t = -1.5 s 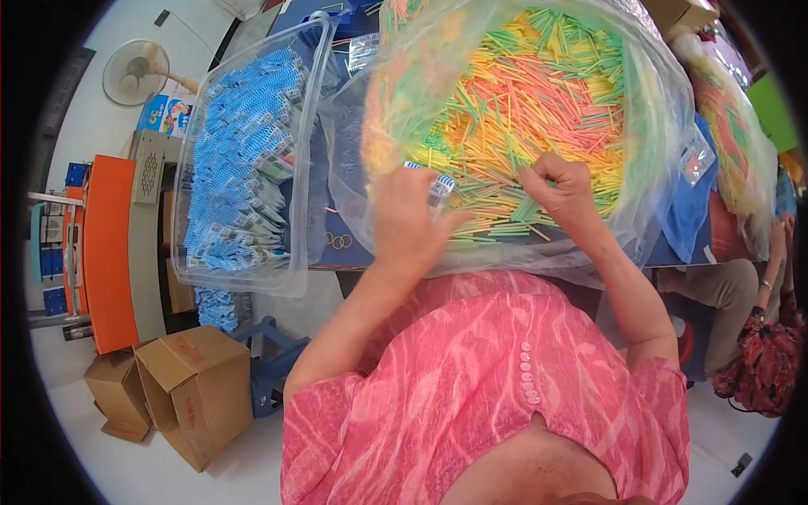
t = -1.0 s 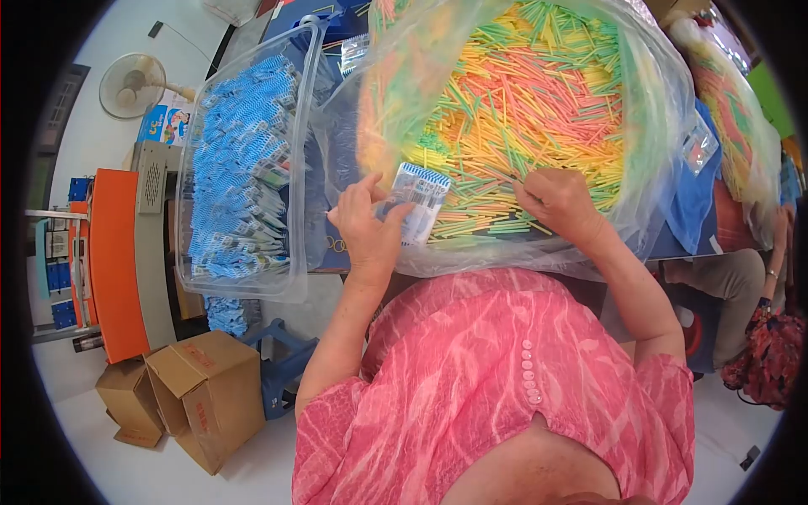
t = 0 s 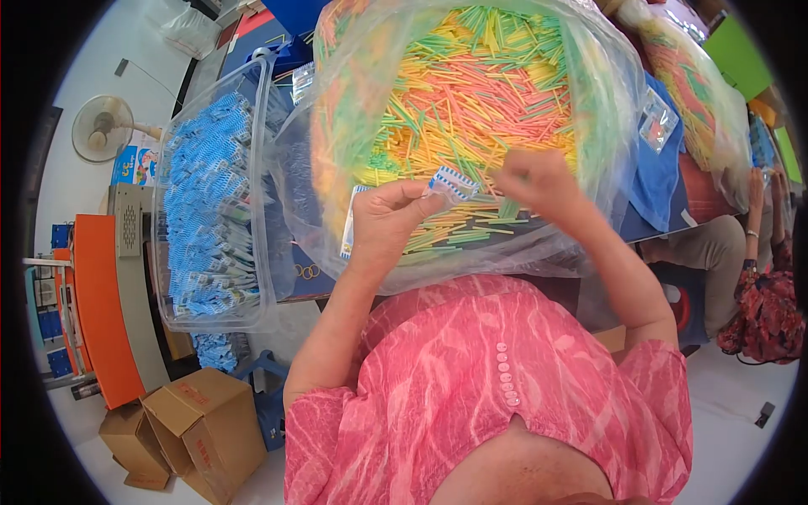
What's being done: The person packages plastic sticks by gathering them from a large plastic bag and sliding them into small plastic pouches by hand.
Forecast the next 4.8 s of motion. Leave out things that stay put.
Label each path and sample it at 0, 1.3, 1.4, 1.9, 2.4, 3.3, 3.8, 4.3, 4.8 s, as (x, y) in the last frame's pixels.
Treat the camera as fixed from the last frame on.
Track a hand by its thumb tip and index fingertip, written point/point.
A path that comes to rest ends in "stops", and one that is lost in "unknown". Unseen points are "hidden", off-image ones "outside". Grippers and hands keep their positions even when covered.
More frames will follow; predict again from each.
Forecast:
small blue-and-white plastic pouch: (451, 188) (665, 123) (657, 128) (656, 121) stops
bundle of green plastic sticks: (510, 207) (662, 128) (655, 132) stops
bundle of yellow and green plastic sticks: hidden hidden hidden hidden hidden (468, 157) (477, 156) (471, 188) (489, 183)
left hand: (435, 198)/(437, 188) (507, 187)/(510, 172) (506, 183)/(508, 167) (501, 182)/(504, 170) (478, 177)/(482, 166) (456, 124)/(487, 124) (494, 157)/(498, 166) (475, 151)/(492, 151) (514, 209)/(505, 186)
right hand: (495, 177)/(514, 185) (677, 123)/(677, 115) (666, 122)/(672, 115) (504, 42)/(522, 48) (490, 47)/(499, 46) (467, 158)/(470, 137) (489, 198)/(468, 107) (479, 224)/(454, 130) (455, 196)/(479, 178)

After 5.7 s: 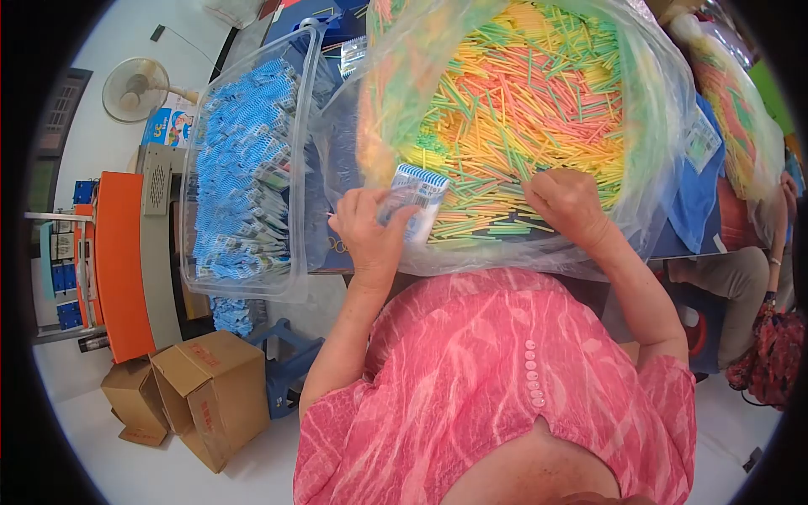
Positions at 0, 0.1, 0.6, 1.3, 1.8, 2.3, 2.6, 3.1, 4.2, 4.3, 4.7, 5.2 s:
small blue-and-white plastic pouch: (415, 202) (416, 202) (484, 190) (513, 204) (535, 188) (706, 153) (697, 139) stops
bundle of yellow and green plastic sticks: (545, 199) (546, 194) (526, 211) (548, 185) (536, 189) (698, 155) (692, 145) stops
bundle of mostly green plastic sticks: hidden hidden hidden hidden hidden hidden hidden hidden (578, 71) (564, 89) (518, 125) (474, 146)
left hand: (404, 207)/(384, 194) (404, 208)/(389, 197) (479, 179)/(491, 175) (513, 205)/(520, 200) (531, 187)/(537, 185) (564, 195)/(569, 180) (559, 182)/(563, 170) (540, 168)/(545, 159) (576, 100)/(556, 68) (594, 115)/(584, 97) (544, 127)/(539, 141) (502, 137)/(508, 154)
right hand: (532, 184)/(548, 195) (530, 181)/(549, 190) (513, 192)/(536, 189) (537, 147)/(568, 164) (556, 166)/(567, 149) (724, 150)/(725, 144) (714, 106)/(718, 105) (615, 52)/(609, 51) (582, 69)/(577, 66) (565, 99)/(563, 100) (540, 112)/(523, 92) (554, 172)/(562, 171)

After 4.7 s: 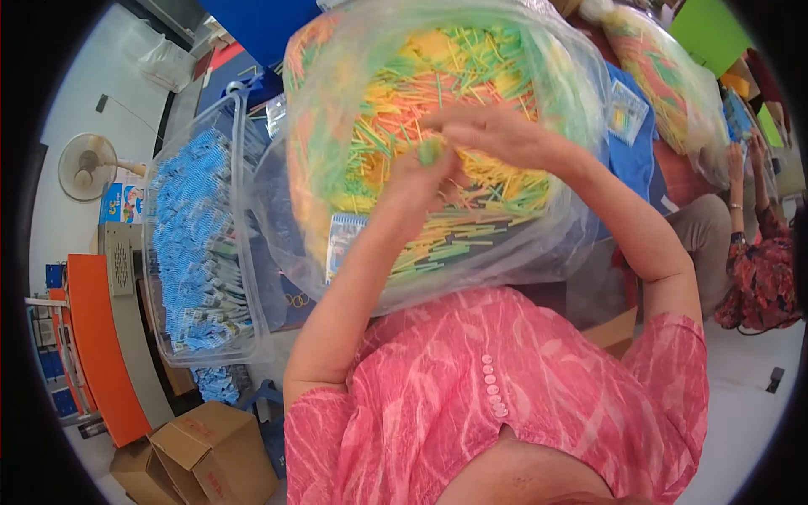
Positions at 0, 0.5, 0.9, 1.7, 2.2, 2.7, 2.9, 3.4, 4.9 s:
small blue-and-white plastic pouch: (345, 245) (345, 245) (345, 245) (345, 245) (345, 245) (352, 248) (373, 240) (453, 201) (455, 204)
bundle of mostly green plastic sticks: (429, 154) (393, 184) (430, 198) (446, 201) (458, 228) (463, 230) (449, 247) (501, 220) (505, 199)
left hand: (454, 149)/(453, 163) (416, 170)/(427, 183) (434, 165)/(455, 169) (469, 217)/(465, 219) (352, 255)/(320, 236) (338, 250)/(322, 246) (364, 245)/(350, 245) (444, 194)/(450, 191) (444, 209)/(447, 206)
right hand: (443, 138)/(426, 122) (478, 187)/(486, 184) (458, 200)/(454, 189) (422, 214)/(444, 199) (446, 221)/(460, 220) (450, 222)/(467, 221) (425, 234)/(438, 223) (488, 210)/(492, 208) (484, 180)/(496, 180)

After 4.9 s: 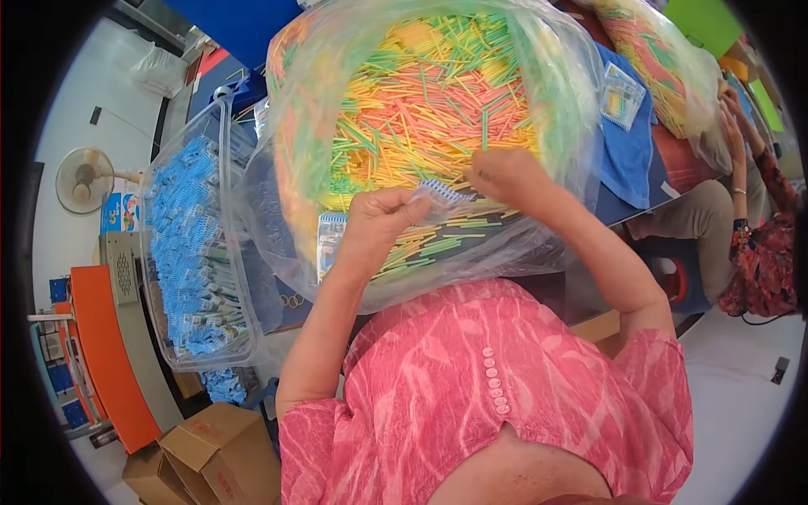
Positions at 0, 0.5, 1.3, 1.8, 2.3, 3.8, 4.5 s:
small blue-and-white plastic pouch: (441, 199) (459, 220) (488, 240) (453, 198) (473, 220) (457, 211) (467, 197)
bundle of mostly green plastic sticks: (495, 191) (479, 183) (475, 180) (509, 160) (488, 174) (492, 180) (472, 187)
left hand: (429, 206)/(432, 201) (446, 228)/(452, 224) (471, 236)/(476, 227) (442, 209)/(448, 207) (457, 236)/(465, 225) (457, 226)/(463, 219) (457, 210)/(466, 208)
right hand: (472, 173)/(484, 172) (438, 167)/(457, 178) (440, 187)/(456, 178) (474, 135)/(492, 145) (452, 160)/(470, 166) (450, 162)/(476, 179) (458, 175)/(471, 167)

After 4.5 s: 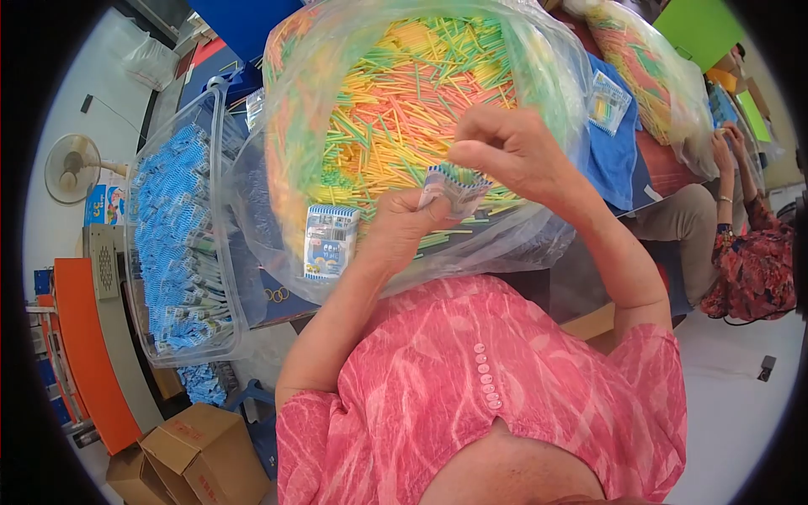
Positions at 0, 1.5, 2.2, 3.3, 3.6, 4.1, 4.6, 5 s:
small blue-and-white plastic pouch: (454, 194) (607, 104) stops
bundle of mostly green plastic sticks: (460, 186) (604, 111) stops
bundle of mostly yellow plastic sticks: hidden hidden (466, 89) (407, 140) (404, 164) (407, 156) (419, 166) (438, 206)
left hand: (448, 203)/(457, 202) (435, 200)/(440, 190) (481, 104)/(465, 82) (425, 122)/(426, 145) (386, 125)/(404, 139) (396, 122)/(416, 124) (451, 169)/(446, 171) (454, 228)/(455, 222)
right hand: (454, 164)/(466, 158) (488, 72)/(482, 65) (466, 90)/(464, 91) (433, 142)/(438, 141) (432, 174)/(428, 151) (435, 176)/(442, 160) (429, 154)/(442, 133) (407, 205)/(423, 196)

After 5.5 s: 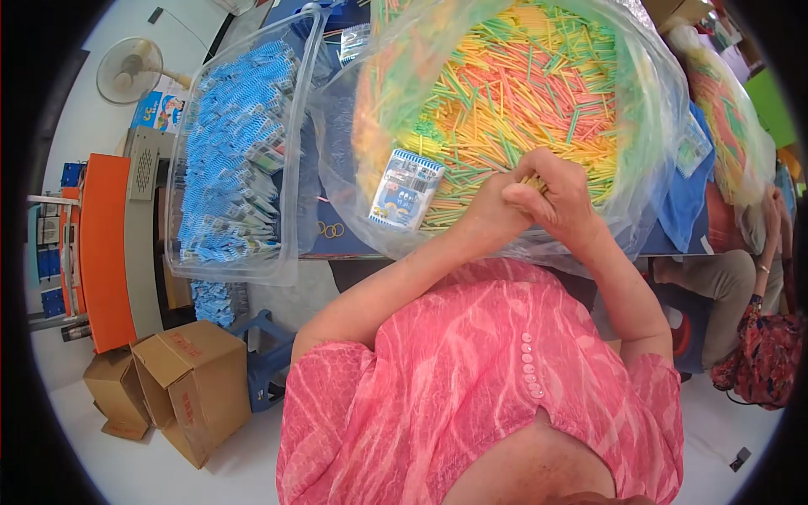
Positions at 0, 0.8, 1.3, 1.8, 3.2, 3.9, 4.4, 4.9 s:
small blue-and-white plastic pouch: (407, 189) (407, 189) (412, 187) (404, 188) (528, 193) (536, 168) (661, 169) (686, 149)
bundle of mostly yellow plastic sticks: (533, 186) (535, 197) (543, 197) (522, 207) (560, 164) (563, 145) (658, 175) (682, 155)
left hand: (542, 205)/(541, 192) (412, 191)/(378, 160) (399, 186)/(379, 170) (389, 171)/(383, 163) (511, 195)/(517, 189) (522, 172)/(526, 170) (570, 171)/(573, 166) (544, 164)/(547, 158)
right hand: (504, 204)/(519, 171) (524, 174)/(538, 181) (525, 180)/(542, 186) (502, 187)/(522, 187) (533, 130)/(555, 147) (532, 132)/(552, 131) (665, 170)/(665, 157) (689, 109)/(693, 102)

